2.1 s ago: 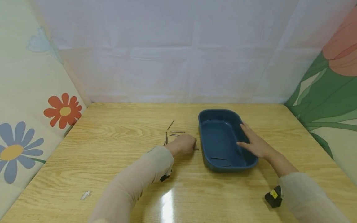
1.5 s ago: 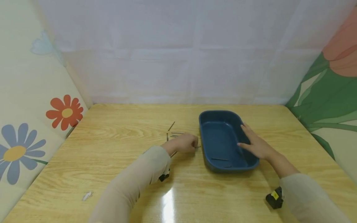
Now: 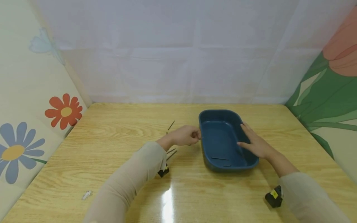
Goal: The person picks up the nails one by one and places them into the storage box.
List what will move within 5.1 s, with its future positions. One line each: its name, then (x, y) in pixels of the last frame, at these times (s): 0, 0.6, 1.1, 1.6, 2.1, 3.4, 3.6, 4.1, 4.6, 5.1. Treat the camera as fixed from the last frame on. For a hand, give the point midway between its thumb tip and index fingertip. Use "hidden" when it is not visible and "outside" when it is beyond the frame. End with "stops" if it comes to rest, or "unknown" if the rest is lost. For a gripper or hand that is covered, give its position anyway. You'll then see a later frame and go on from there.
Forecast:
dark metal nail: (198, 139) (207, 138) (213, 138) (217, 140) (219, 143) (224, 151) (223, 153) (222, 155) stops
left hand: (202, 140) (211, 139) (218, 140) (222, 142) (223, 144) (227, 152) stops

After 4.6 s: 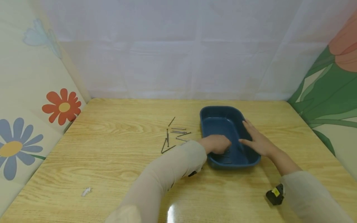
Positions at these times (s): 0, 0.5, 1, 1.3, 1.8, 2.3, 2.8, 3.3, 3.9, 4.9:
left hand: (229, 152) (228, 152) (230, 152) (232, 153) (231, 150) (227, 149) (221, 147) (212, 146) (198, 146) (178, 150)

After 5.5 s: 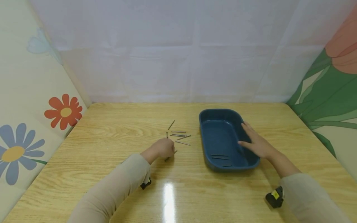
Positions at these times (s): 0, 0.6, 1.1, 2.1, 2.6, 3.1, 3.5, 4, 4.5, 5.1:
dark metal nail: (171, 155) (174, 154) (176, 151) (186, 151) (198, 145) (205, 143) (211, 142) (215, 141) (217, 142) (222, 146)
left hand: (172, 155) (174, 155) (181, 152) (190, 151) (204, 145) (211, 143) (216, 143) (220, 141) (223, 142) (225, 146)

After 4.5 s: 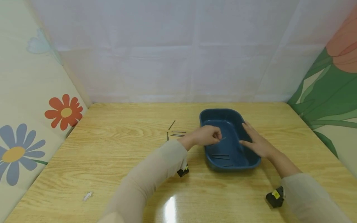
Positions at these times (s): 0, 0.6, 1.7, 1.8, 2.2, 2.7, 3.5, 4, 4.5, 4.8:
dark metal nail: (218, 142) (222, 146) (219, 152) stops
left hand: (223, 142) (226, 146) (224, 150) (225, 150) (229, 149) (229, 145) (207, 139) (192, 140) (177, 143) (169, 144)

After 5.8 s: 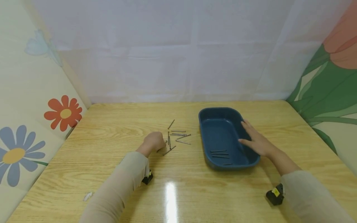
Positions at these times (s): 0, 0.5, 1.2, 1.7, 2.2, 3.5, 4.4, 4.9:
dark metal nail: (164, 146) (166, 141) (185, 136) (197, 134) (214, 135) (218, 148) (218, 150) (219, 152)
left hand: (164, 146) (170, 141) (190, 135) (204, 134) (219, 135) (224, 145) (224, 148) (231, 143)

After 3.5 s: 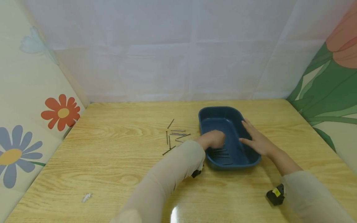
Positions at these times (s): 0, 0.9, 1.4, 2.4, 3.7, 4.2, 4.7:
left hand: (224, 145) (224, 148) (231, 143) (212, 133) (168, 136) stops

